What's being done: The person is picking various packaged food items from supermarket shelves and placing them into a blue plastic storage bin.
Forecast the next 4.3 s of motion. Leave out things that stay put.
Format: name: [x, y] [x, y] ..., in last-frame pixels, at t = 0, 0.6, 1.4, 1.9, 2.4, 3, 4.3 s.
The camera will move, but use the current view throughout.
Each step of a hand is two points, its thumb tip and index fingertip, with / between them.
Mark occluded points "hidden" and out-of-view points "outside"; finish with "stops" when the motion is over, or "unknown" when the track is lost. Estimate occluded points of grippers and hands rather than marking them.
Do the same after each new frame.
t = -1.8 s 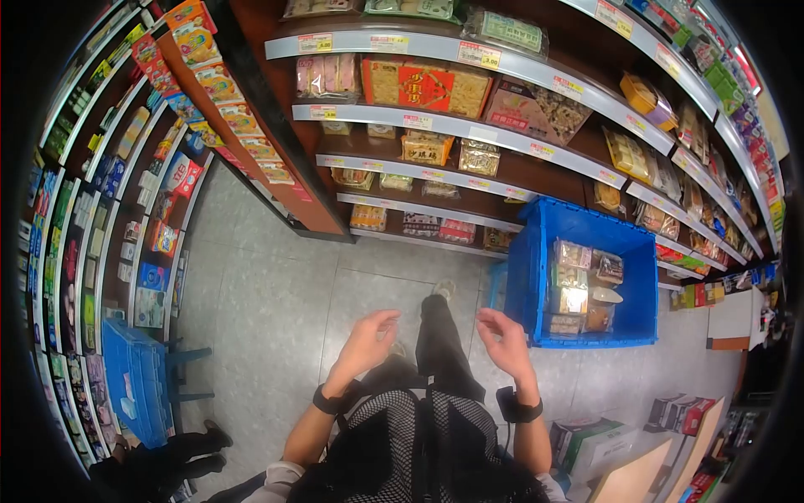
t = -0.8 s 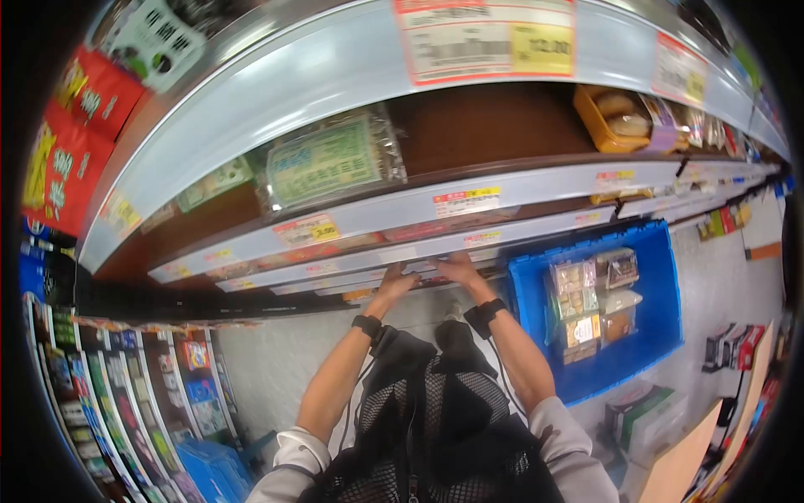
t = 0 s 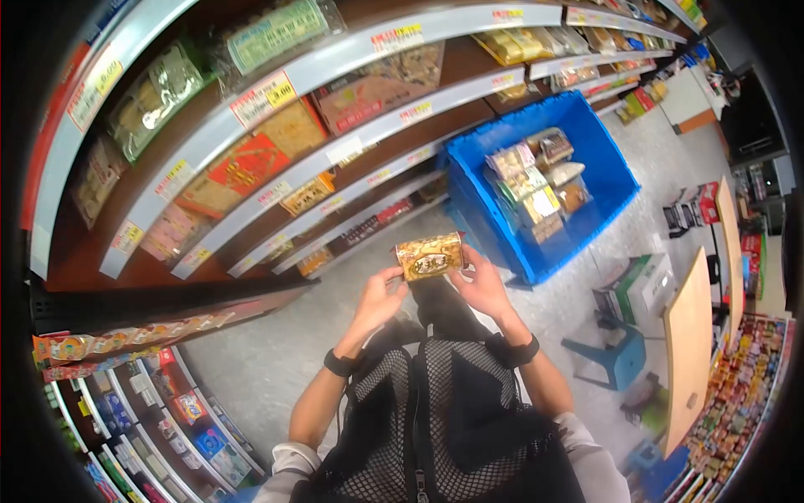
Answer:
brown-edged pastry pack: [430, 257] [501, 287] [593, 267] [590, 214] [570, 222] [561, 226] [552, 224]
left hand: [405, 284]/[404, 269] [475, 319]/[470, 294] [611, 292]/[600, 274] [606, 216]/[598, 206] [584, 215]/[581, 220] [571, 216]/[562, 219] [578, 227]/[572, 216]
right hand: [453, 273]/[461, 245] [525, 310]/[531, 284] [632, 279]/[631, 259] [623, 208]/[618, 197] [598, 208]/[597, 208] [588, 211]/[586, 213] [607, 217]/[600, 208]

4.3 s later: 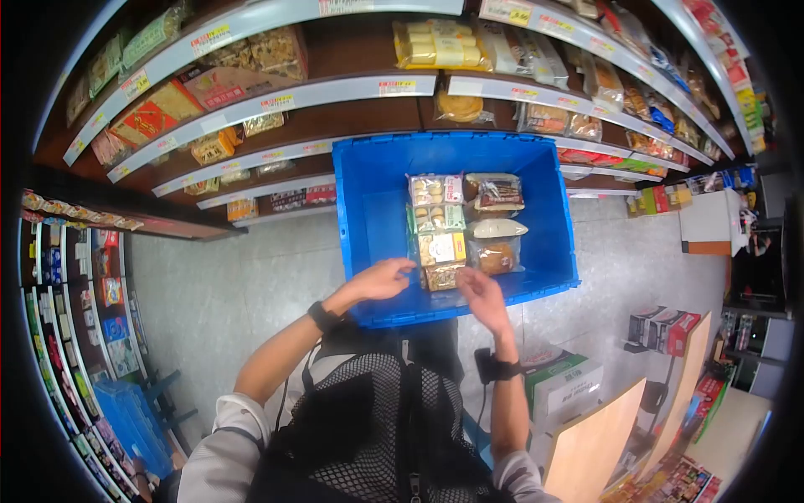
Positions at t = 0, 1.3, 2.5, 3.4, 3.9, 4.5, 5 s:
orange-edged pastry pack: [215, 146] [215, 146] [213, 165] [246, 246] [312, 312] [412, 354] [468, 301]
left hand: [399, 281]/[408, 267] [216, 327]/[224, 311] [178, 174]/[183, 163] [192, 255]/[203, 232] [263, 345]/[273, 314] [379, 397]/[391, 367] [446, 308]/[457, 281]
right hand: [457, 288]/[458, 274] [263, 333]/[266, 322] [190, 170]/[208, 154] [213, 266]/[235, 243] [299, 364]/[322, 341] [418, 407]/[448, 388] [485, 333]/[509, 309]

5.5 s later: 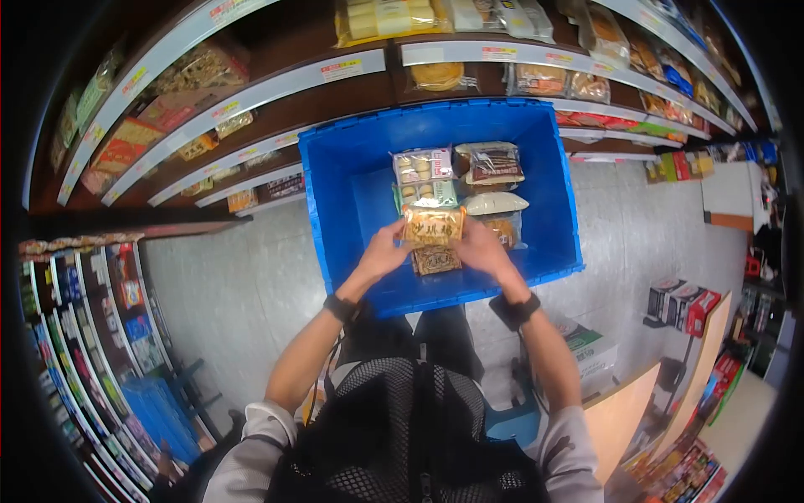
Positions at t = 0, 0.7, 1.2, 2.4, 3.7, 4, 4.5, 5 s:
orange-edged pastry pack: [433, 226] [431, 202] stops
left hand: [408, 241]/[415, 216] [415, 227]/[411, 199] [411, 232]/[409, 209] [336, 428]/[343, 413] [192, 383]/[192, 369] [183, 370]/[184, 357] [116, 297]/[110, 275] [53, 149]/[51, 144]
right hand: [452, 235]/[459, 221] [446, 214]/[448, 206] [457, 224]/[460, 204] [397, 423]/[400, 411] [225, 406]/[227, 393] [215, 394]/[219, 381] [140, 281]/[136, 262] unknown

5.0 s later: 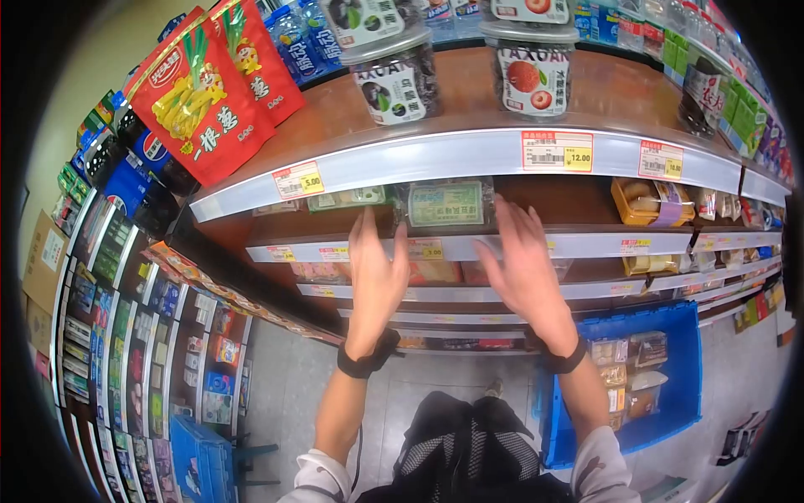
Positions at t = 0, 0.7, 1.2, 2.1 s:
clear cake pack with green label: [446, 205] [499, 357] [471, 473] outside
left hand: [398, 226]/[375, 208] [449, 389]/[440, 358] [426, 479]/[432, 459] outside
right hand: [479, 242]/[499, 197] [512, 400]/[532, 370] outside/[490, 498] outside

